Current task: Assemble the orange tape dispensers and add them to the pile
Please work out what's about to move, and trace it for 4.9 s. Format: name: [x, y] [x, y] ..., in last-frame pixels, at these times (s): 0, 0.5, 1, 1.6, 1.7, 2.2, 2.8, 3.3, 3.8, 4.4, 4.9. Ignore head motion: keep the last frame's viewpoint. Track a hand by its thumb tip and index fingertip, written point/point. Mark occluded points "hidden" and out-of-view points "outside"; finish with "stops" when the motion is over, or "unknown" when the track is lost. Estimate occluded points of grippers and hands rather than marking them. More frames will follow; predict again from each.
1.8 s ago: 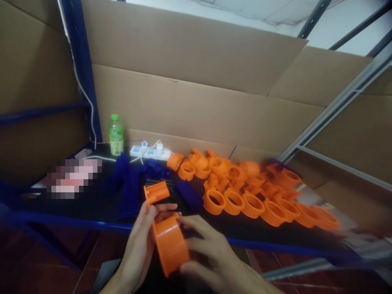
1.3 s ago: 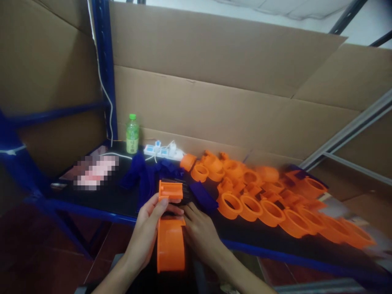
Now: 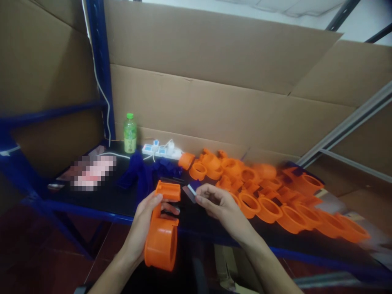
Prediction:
orange tape dispenser body: [162, 231] [164, 236] [164, 237] [176, 251] [177, 253] [179, 250] [180, 249] [182, 242] [174, 250] stops
serrated metal blade: [190, 192] [193, 196] [194, 197] [192, 200] [191, 201] [185, 199] [187, 199] [175, 190] [170, 196] stops
black plastic insert: hidden hidden hidden hidden hidden hidden [174, 186] [190, 194] [173, 201] stops
left hand: [162, 192]/[172, 195] [166, 195]/[176, 198] [169, 197]/[178, 200] [185, 210]/[187, 200] [188, 214]/[190, 203] [182, 206]/[187, 206] [181, 207]/[187, 207] [175, 200]/[177, 198] [171, 198]/[176, 197] stops
right hand: [195, 195]/[196, 199] [198, 198]/[201, 203] [199, 198]/[203, 205] [198, 201]/[203, 205] [195, 204]/[200, 206] [175, 180]/[176, 183] [170, 188]/[170, 183] [198, 195]/[194, 190] [184, 192]/[178, 187] [173, 168]/[168, 166] [169, 168]/[166, 166]

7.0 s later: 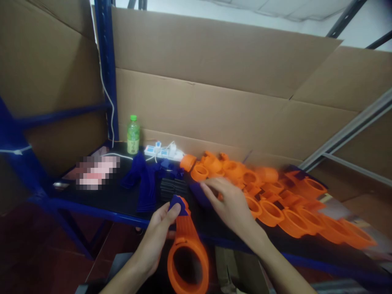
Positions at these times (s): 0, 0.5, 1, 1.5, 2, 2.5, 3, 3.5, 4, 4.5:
orange tape dispenser body: [186, 249] [187, 246] [193, 236] [194, 231] [192, 232] [191, 232] [191, 232] [190, 233] [188, 232] [189, 230]
small blue end cap: [178, 204] [169, 204] [167, 205] [165, 205] [164, 206] [164, 207] [166, 208] [164, 206] [164, 205] [167, 206]
blue plastic guard plate: [199, 193] [200, 193] [200, 188] [191, 203] [187, 203] [187, 204] [187, 206] [186, 207] [184, 206] [196, 201]
left hand: [177, 203]/[184, 201] [172, 200]/[182, 199] [171, 202]/[170, 189] [169, 203]/[165, 192] [170, 203]/[169, 196] [169, 203]/[167, 195] [170, 203]/[169, 194] [170, 203]/[170, 195] [169, 202]/[169, 195] [172, 203]/[168, 195]
right hand: [202, 189]/[199, 189] [207, 186]/[210, 187] [209, 183]/[204, 174] [207, 213]/[194, 203] [202, 216]/[192, 205] [204, 217]/[194, 208] [201, 217]/[191, 207] [201, 216]/[191, 207] [201, 219]/[190, 213] [208, 212]/[199, 204]

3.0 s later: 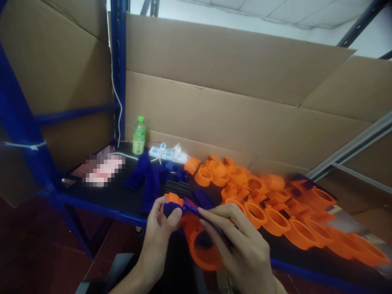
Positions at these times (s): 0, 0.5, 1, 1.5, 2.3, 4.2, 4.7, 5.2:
orange tape dispenser body: [198, 234] [197, 235] [194, 235] [196, 232] [196, 236] hidden [326, 194] [326, 194]
orange tape dispenser body: [272, 183] [272, 183] [272, 183] [272, 183] [272, 183] [272, 183] [272, 183] [280, 175]
small blue end cap: [171, 209] [170, 208] [170, 207] [173, 208] [182, 237] hidden hidden hidden
blue plastic guard plate: [194, 208] [193, 209] [191, 209] [204, 204] [208, 231] hidden [309, 180] hidden
left hand: [176, 205]/[174, 196] [176, 205]/[175, 197] [175, 203]/[174, 196] [178, 205]/[174, 197] [200, 238]/[181, 200] [205, 234]/[211, 235] [204, 235]/[211, 238] [204, 232]/[209, 235]
right hand: [208, 221]/[199, 210] [208, 219]/[199, 209] [207, 222]/[197, 216] [215, 216]/[207, 207] [203, 213]/[198, 206] unknown

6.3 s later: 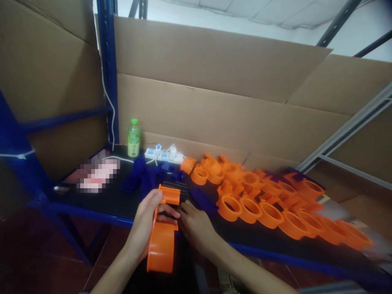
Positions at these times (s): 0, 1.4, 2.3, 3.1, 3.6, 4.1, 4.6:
orange tape dispenser body: [162, 235] [170, 244] [181, 256] [183, 240] [174, 249] [171, 247] [171, 246]
serrated metal blade: hidden [192, 199] [188, 206] [167, 193] [167, 197] [164, 195] [162, 195]
black plastic insert: hidden hidden hidden [176, 193] [172, 202] [169, 200] [167, 199]
left hand: [162, 190]/[171, 195] [175, 200]/[181, 198] [186, 208]/[191, 209] [176, 199]/[177, 195] [169, 197]/[175, 199] [166, 194]/[176, 199] [166, 195]/[173, 197]
right hand: [180, 217]/[175, 217] [197, 197]/[199, 203] [180, 185]/[178, 181] [185, 193]/[176, 189] [180, 189]/[172, 182] [179, 175]/[172, 173] [177, 175]/[171, 172]

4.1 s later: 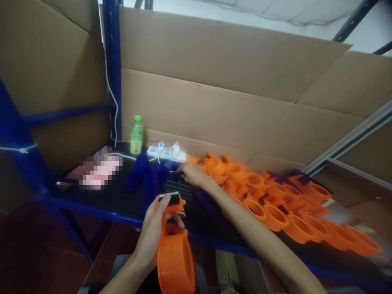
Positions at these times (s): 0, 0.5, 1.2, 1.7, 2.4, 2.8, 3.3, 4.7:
orange tape dispenser body: [175, 249] [175, 248] [176, 242] [180, 247] [184, 257] [197, 251] [191, 255] [193, 247]
serrated metal blade: [168, 194] [166, 194] [159, 192] [163, 194] [171, 199] [180, 192] hidden hidden
black plastic insert: [173, 199] [171, 199] [164, 195] [168, 199] [175, 206] [182, 198] hidden hidden
small blue end cap: hidden [176, 173] [178, 185] [177, 200] [184, 207] [192, 198] [185, 206] [172, 203]
blue plastic guard plate: hidden hidden hidden hidden hidden hidden [202, 196] [193, 216]
left hand: [171, 194]/[180, 198] [170, 194]/[178, 197] [164, 192]/[168, 190] [168, 196]/[170, 195] [175, 201]/[180, 205] [178, 201]/[180, 194] [183, 204]/[182, 196] [172, 202]/[171, 186]
right hand: [182, 174]/[175, 172] [180, 174]/[174, 171] [184, 187]/[180, 184] [188, 207]/[180, 198] [191, 218]/[184, 208] [198, 209]/[192, 201] [211, 192]/[213, 191] [197, 225]/[197, 212]

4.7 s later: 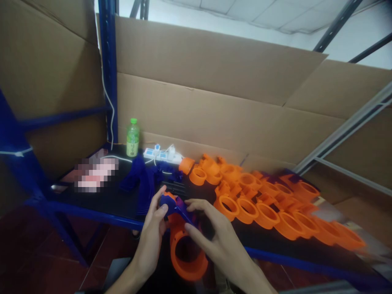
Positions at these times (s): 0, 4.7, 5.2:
left hand: [165, 202]/[165, 186] [204, 233]/[213, 241] [163, 196]/[174, 196]

